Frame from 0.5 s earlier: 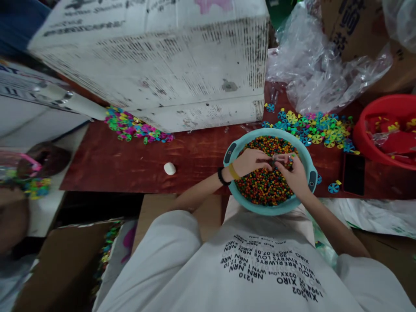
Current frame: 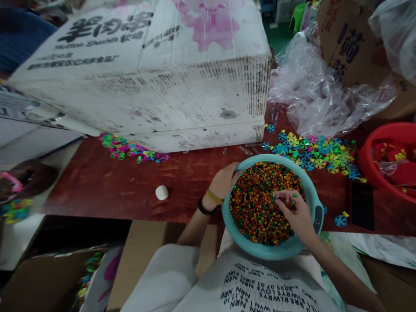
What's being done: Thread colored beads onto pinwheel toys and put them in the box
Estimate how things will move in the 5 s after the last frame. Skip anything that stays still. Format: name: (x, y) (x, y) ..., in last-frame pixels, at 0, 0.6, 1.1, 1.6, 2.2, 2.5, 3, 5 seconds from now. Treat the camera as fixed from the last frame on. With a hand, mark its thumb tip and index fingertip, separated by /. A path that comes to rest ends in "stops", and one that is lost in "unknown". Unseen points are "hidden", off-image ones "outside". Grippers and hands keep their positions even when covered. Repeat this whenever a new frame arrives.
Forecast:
clear plastic bead tube: (278, 197) (279, 197) (284, 196) (268, 222) (251, 223) (254, 224) (262, 238) hidden
clear plastic bead tube: (293, 201) (294, 202) (298, 201) (282, 221) (268, 221) (270, 222) (267, 255) hidden
blue pinwheel with yellow cap: (270, 128) (270, 128) (262, 134) (222, 231) (242, 218) (244, 218) hidden hidden
left hand: (242, 169)/(242, 166) (266, 148)/(273, 151) (251, 139)/(252, 140) (216, 235)/(227, 225) (249, 233)/(251, 215) (252, 234)/(249, 222) (254, 268)/(247, 269) unknown
right hand: (277, 199)/(287, 203) (279, 200)/(287, 205) (281, 199)/(293, 201) (266, 228)/(281, 224) (254, 228)/(259, 221) (253, 233)/(257, 225) (258, 248)/(258, 230) unknown

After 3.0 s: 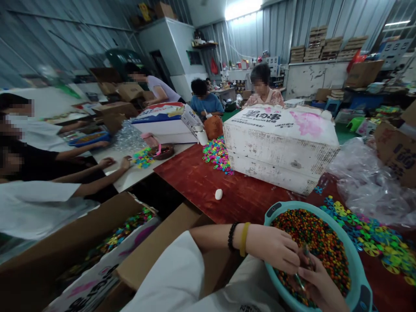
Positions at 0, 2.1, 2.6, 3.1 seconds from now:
clear plastic bead tube: (304, 258) hidden (316, 291) (338, 269)
clear plastic bead tube: (301, 283) hidden (332, 289) (354, 272)
blue pinwheel with yellow cap: hidden hidden (298, 283) (318, 252)

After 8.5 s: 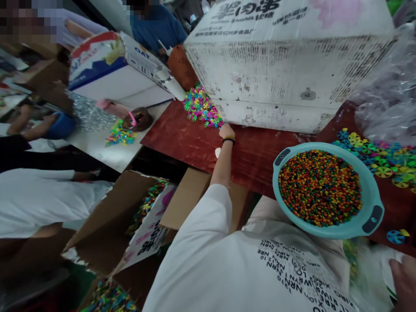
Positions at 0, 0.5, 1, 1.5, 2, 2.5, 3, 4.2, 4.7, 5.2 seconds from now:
clear plastic bead tube: hidden (248, 130) (250, 133) (311, 202) (315, 184) (317, 172) (322, 176) (325, 171) (323, 174) (323, 179)
clear plastic bead tube: hidden hidden hidden (347, 174) hidden hidden hidden hidden (312, 193) (311, 189)
left hand: (232, 127)/(232, 127) (251, 132)/(242, 129) (249, 136)/(248, 137) (320, 185)/(315, 185) (305, 172)/(300, 176) (317, 176)/(317, 175) (320, 177)/(319, 180) (323, 174)/(326, 174) (324, 179)/(326, 179) (321, 181)/(318, 184)

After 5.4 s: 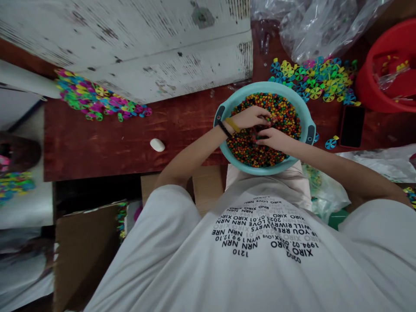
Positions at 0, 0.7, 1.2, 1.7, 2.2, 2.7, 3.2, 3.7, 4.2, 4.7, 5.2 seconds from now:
clear plastic bead tube: (268, 120) (258, 124) (261, 129) (264, 112) (254, 113) (268, 132) (258, 116) (264, 113) (263, 114) (271, 108) (269, 115)
clear plastic bead tube: (256, 139) (270, 115) (266, 133) (265, 139) (273, 115) (282, 110) (288, 112) (276, 117) (276, 120) (282, 115) (280, 121)
blue pinwheel with yellow cap: hidden hidden hidden hidden hidden hidden hidden hidden hidden (276, 60) (253, 108)
left hand: (269, 124)/(271, 125) (258, 119)/(260, 114) (258, 130)/(258, 134) (266, 112)/(267, 110) (255, 110)/(258, 104) (263, 135)/(267, 139) (257, 116)/(261, 111) (246, 101)/(248, 93) (269, 76)/(270, 79) (301, 40)/(295, 51) (262, 108)/(261, 109)
right hand: (256, 142)/(254, 145) (272, 116)/(264, 113) (268, 141)/(267, 146) (264, 140)/(261, 139) (274, 116)/(270, 114) (284, 110)/(280, 109) (292, 102)/(283, 113) (258, 122)/(272, 121) (257, 121)/(271, 122) (264, 114)/(277, 117) (264, 120)/(269, 120)

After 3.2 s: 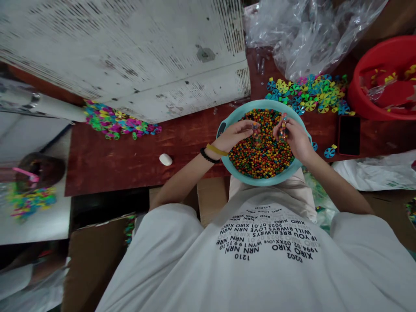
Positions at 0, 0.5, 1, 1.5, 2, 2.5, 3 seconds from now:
clear plastic bead tube: (255, 132) (261, 129) (260, 130) (267, 125) (266, 130) (260, 140) (253, 143)
clear plastic bead tube: (283, 127) (272, 132) (272, 134) (278, 130) (277, 135) (269, 143) (266, 142)
blue pinwheel with yellow cap: hidden hidden hidden (270, 81) (251, 125) (237, 133) (238, 145)
left hand: (255, 132)/(259, 127) (244, 119)/(246, 111) (265, 94)/(267, 96) (291, 64)/(287, 72) (259, 125)/(259, 125) (251, 138)/(247, 126) (246, 149)/(246, 121)
right hand: (285, 118)/(279, 128) (256, 137)/(269, 135) (255, 137)/(268, 136) (260, 130)/(273, 132) (262, 135)/(267, 134) (256, 146)/(259, 141) (252, 150)/(263, 148)

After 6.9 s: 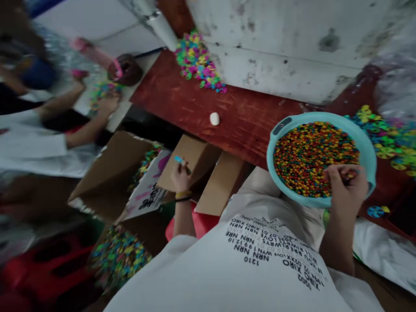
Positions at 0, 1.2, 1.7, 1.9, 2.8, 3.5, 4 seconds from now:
clear plastic bead tube: (344, 175) (335, 168) (334, 149) (323, 152) (306, 172) (290, 202) (192, 165)
blue pinwheel with yellow cap: hidden (356, 104) (349, 120) (333, 123) (296, 144) (272, 181) (188, 161)
left hand: (185, 165)/(186, 165) (365, 102)/(359, 99) (348, 138)/(346, 141) (336, 139)/(336, 140) (306, 164)/(311, 171) (289, 194)/(288, 201) (195, 151)/(191, 151)
right hand: (330, 166)/(340, 173) (332, 167)/(329, 155) (333, 149)/(319, 140) (324, 151)/(309, 147) (307, 175)/(306, 167) (299, 202)/(279, 205) (332, 193)/(318, 195)

